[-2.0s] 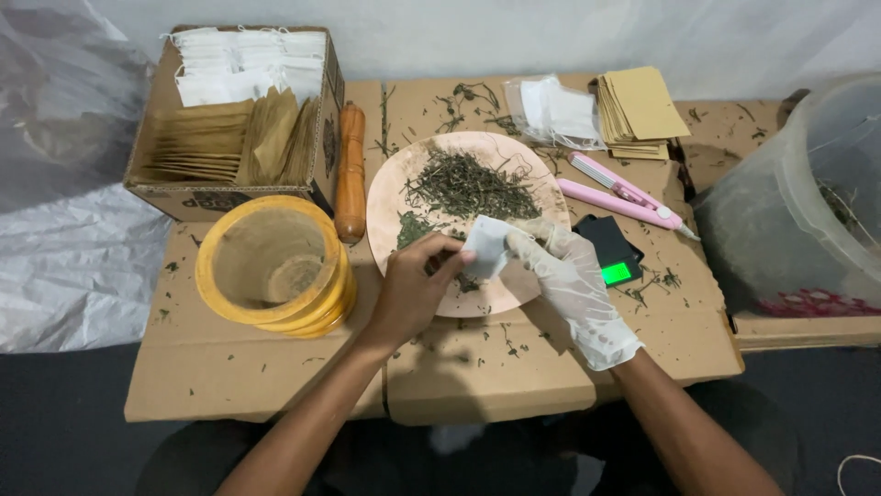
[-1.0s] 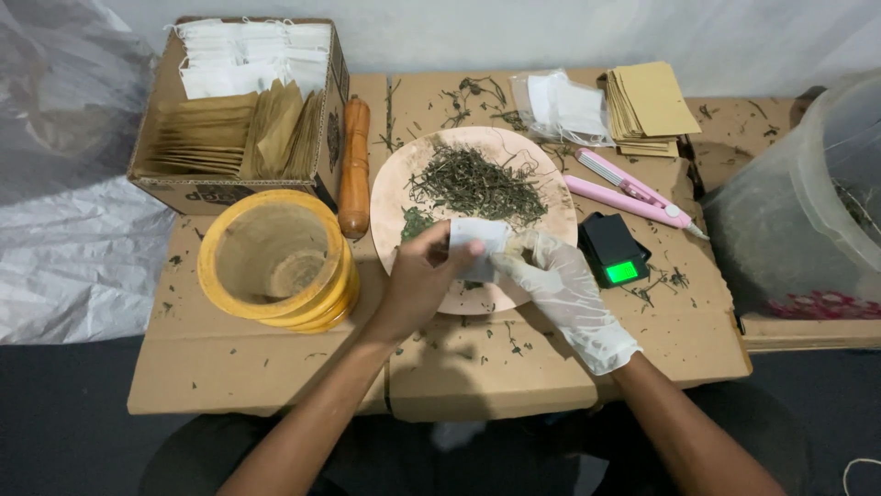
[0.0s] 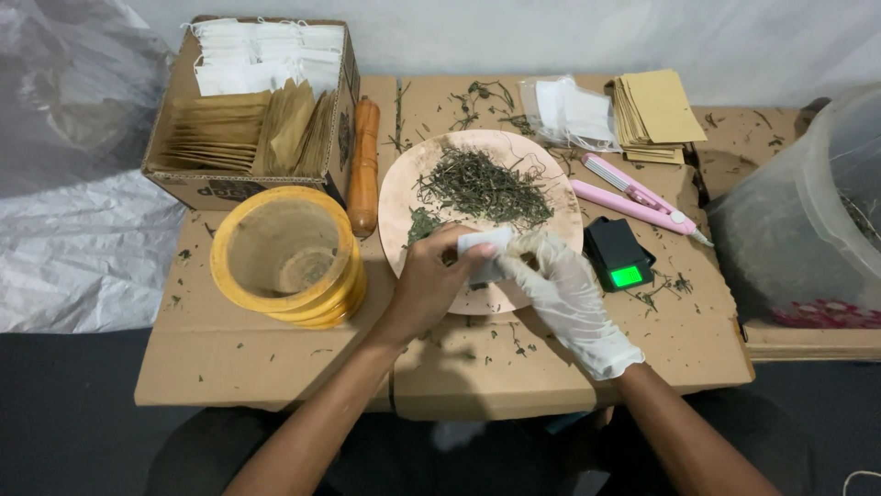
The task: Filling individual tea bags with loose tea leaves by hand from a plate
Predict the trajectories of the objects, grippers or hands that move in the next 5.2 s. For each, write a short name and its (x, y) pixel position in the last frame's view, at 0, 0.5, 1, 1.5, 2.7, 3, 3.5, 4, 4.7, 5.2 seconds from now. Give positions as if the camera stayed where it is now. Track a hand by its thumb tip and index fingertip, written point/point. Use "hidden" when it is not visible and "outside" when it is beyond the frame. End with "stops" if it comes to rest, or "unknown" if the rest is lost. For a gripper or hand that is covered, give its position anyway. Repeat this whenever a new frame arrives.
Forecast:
white tea bag: (485, 251) (471, 250) (479, 258) (489, 258) (497, 241) (502, 249) (501, 253) (498, 259) (499, 255) (505, 249)
left hand: (497, 245)/(491, 249) (475, 243)/(465, 243) (495, 258)/(485, 254) (491, 252)/(489, 249) (502, 253)/(497, 257) (496, 264)/(490, 270) (493, 275)/(491, 270) (500, 289)/(486, 277) (498, 282)/(484, 277) (506, 272)/(484, 263)
right hand: (498, 263)/(503, 261) (498, 255)/(495, 247) (498, 272)/(497, 259) (491, 295)/(494, 282) (488, 262)/(487, 259) (499, 268)/(484, 261) (516, 256)/(526, 235) (515, 258)/(518, 242) (510, 252)/(513, 246) (496, 244)/(506, 232)

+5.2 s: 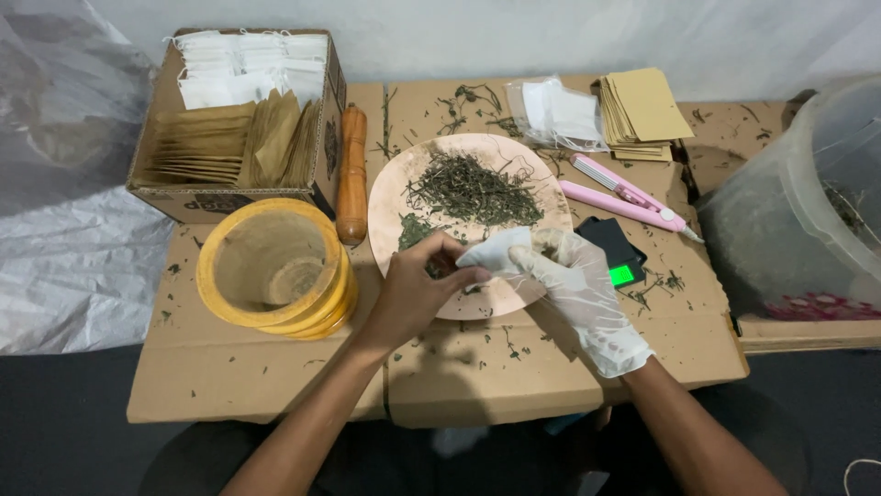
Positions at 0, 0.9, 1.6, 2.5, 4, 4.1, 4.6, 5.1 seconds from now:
white tea bag: (494, 254) (491, 254) (490, 261) (479, 272) (486, 268) (490, 269) (486, 266) (477, 264)
left hand: (497, 277)/(474, 268) (467, 251)/(472, 258) (480, 265)/(473, 264) (485, 269)/(481, 265) (491, 274)/(489, 255) (492, 274)/(490, 264) (477, 261)/(481, 262) (474, 256)/(475, 258)
right hand: (484, 249)/(494, 237) (492, 250)/(499, 246) (498, 248)/(502, 248) (510, 265)/(507, 275) (500, 274)/(502, 274) (498, 273)/(499, 271) (492, 267)/(500, 268) (499, 275)/(493, 252)

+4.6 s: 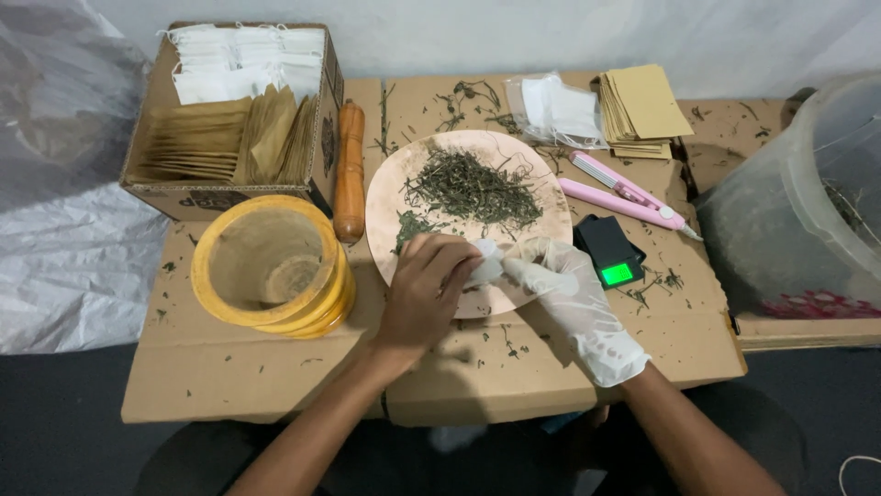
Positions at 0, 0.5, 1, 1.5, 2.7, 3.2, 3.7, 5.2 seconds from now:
white tea bag: (485, 263) (476, 261) (476, 270) (487, 276) (410, 235) (404, 226) (411, 223) (446, 246)
clear plastic spoon: hidden hidden hidden hidden (503, 250) (507, 221) (469, 249) (502, 230)
left hand: (476, 258)/(479, 259) (473, 253)/(474, 255) (474, 256)/(474, 258) (489, 268)/(493, 258) (416, 247)/(413, 219) (410, 234)/(409, 210) (430, 228)/(413, 195) (459, 267)/(450, 219)
right hand: (491, 264)/(498, 265) (498, 272)/(492, 249) (474, 289)/(480, 264) (475, 306)/(479, 284) (517, 267)/(522, 256) (495, 279)/(501, 236) (480, 265)/(485, 248) (542, 217)/(544, 219)

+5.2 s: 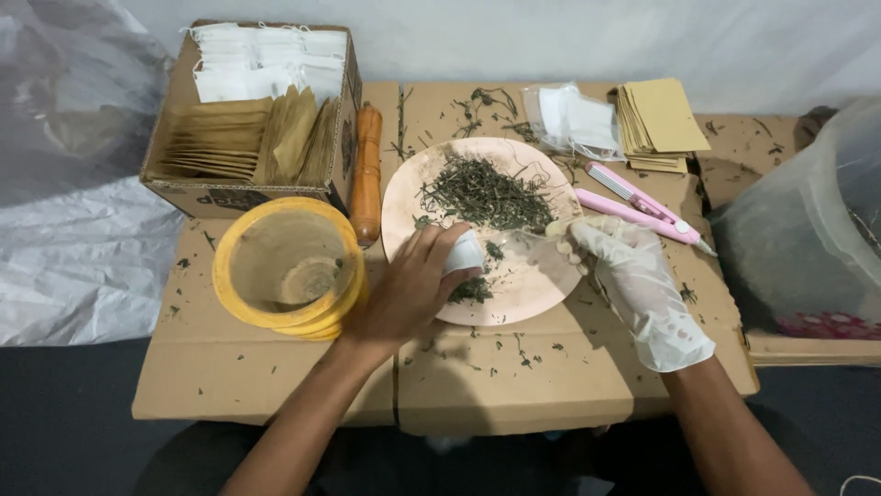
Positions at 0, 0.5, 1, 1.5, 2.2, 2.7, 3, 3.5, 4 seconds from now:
white tea bag: (464, 254) (466, 250) (456, 235) (434, 218) (437, 217) (445, 223) (455, 233) (450, 232) (437, 233)
clear plastic spoon: (520, 240) (500, 235) (493, 216) (466, 249) (476, 252) (488, 241) (494, 248) (506, 242) (526, 244)
left hand: (476, 275)/(470, 227) (475, 274)/(468, 221) (469, 262)/(458, 208) (449, 229)/(437, 189) (451, 231)/(437, 191) (461, 238)/(447, 191) (470, 255)/(458, 204) (470, 252)/(452, 205) (422, 222)/(453, 233)
right hand: (562, 228)/(563, 230) (534, 224)/(530, 221) (511, 215)/(510, 215) (495, 251)/(483, 234) (478, 260)/(479, 245) (509, 240)/(509, 228) (513, 257)/(506, 262) (547, 236)/(545, 234) (573, 230)/(571, 232)

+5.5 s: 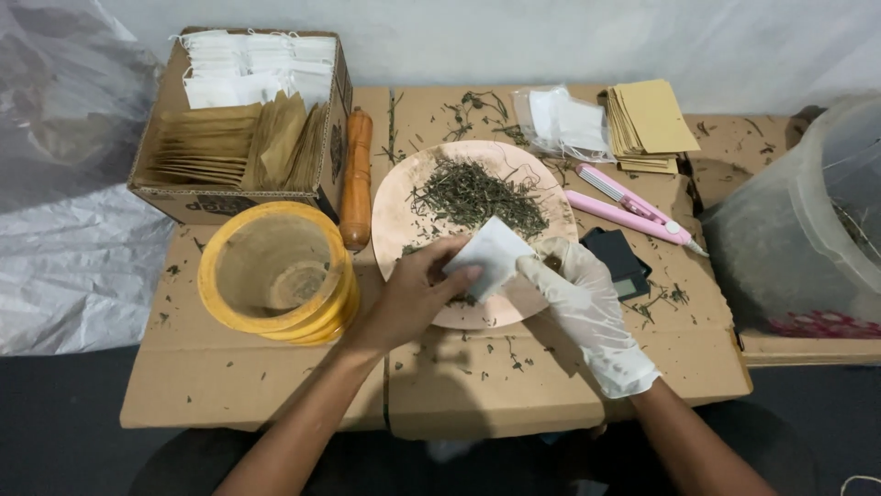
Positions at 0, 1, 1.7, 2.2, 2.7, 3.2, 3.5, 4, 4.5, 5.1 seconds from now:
white tea bag: (489, 256) (492, 256) (516, 257) (513, 260) (490, 262) (499, 268) (517, 259) (521, 263) (513, 262) (503, 265)
left hand: (488, 273)/(484, 244) (485, 276)/(479, 279) (490, 283)/(484, 271) (489, 277)/(485, 271) (483, 278)/(475, 283) (498, 281)/(490, 281) (498, 291)/(486, 273) (498, 289)/(492, 276) (489, 281)/(485, 278) (490, 276)/(487, 284)
right hand: (523, 261)/(525, 254) (501, 301)/(501, 291) (483, 301)/(493, 292) (475, 285)/(494, 277) (474, 295)/(486, 288) (483, 312)/(488, 297) (482, 302)/(487, 283) (487, 286)/(495, 266) (490, 283)/(494, 273) (489, 274)/(494, 258)

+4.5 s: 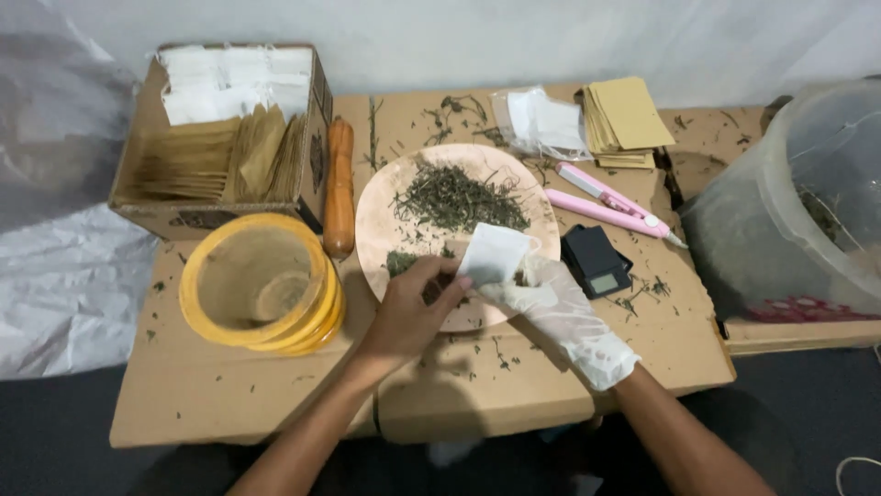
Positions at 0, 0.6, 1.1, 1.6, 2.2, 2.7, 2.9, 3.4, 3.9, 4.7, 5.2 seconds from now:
white tea bag: (493, 256) (483, 260) (483, 277) (484, 258) (486, 274) (488, 281) (488, 280) (474, 277) (476, 285) (486, 292) (466, 282)
left hand: (470, 276)/(468, 274) (470, 272)/(469, 279) (482, 286)/(475, 296) (474, 272)/(469, 259) (485, 281)/(488, 271) (482, 283)/(485, 280) (480, 280)/(482, 281) (471, 273)/(472, 269) (476, 277)/(476, 273) (491, 306)/(492, 271) (486, 300)/(475, 257)
right hand: (469, 278)/(474, 268) (469, 269)/(474, 254) (495, 258)/(502, 247) (478, 265)/(486, 257) (480, 272)/(487, 271) (487, 277)/(491, 273) (498, 275)/(497, 272) (506, 291)/(482, 262) (472, 294)/(473, 273) (472, 324)/(469, 307) (612, 252)/(621, 240)

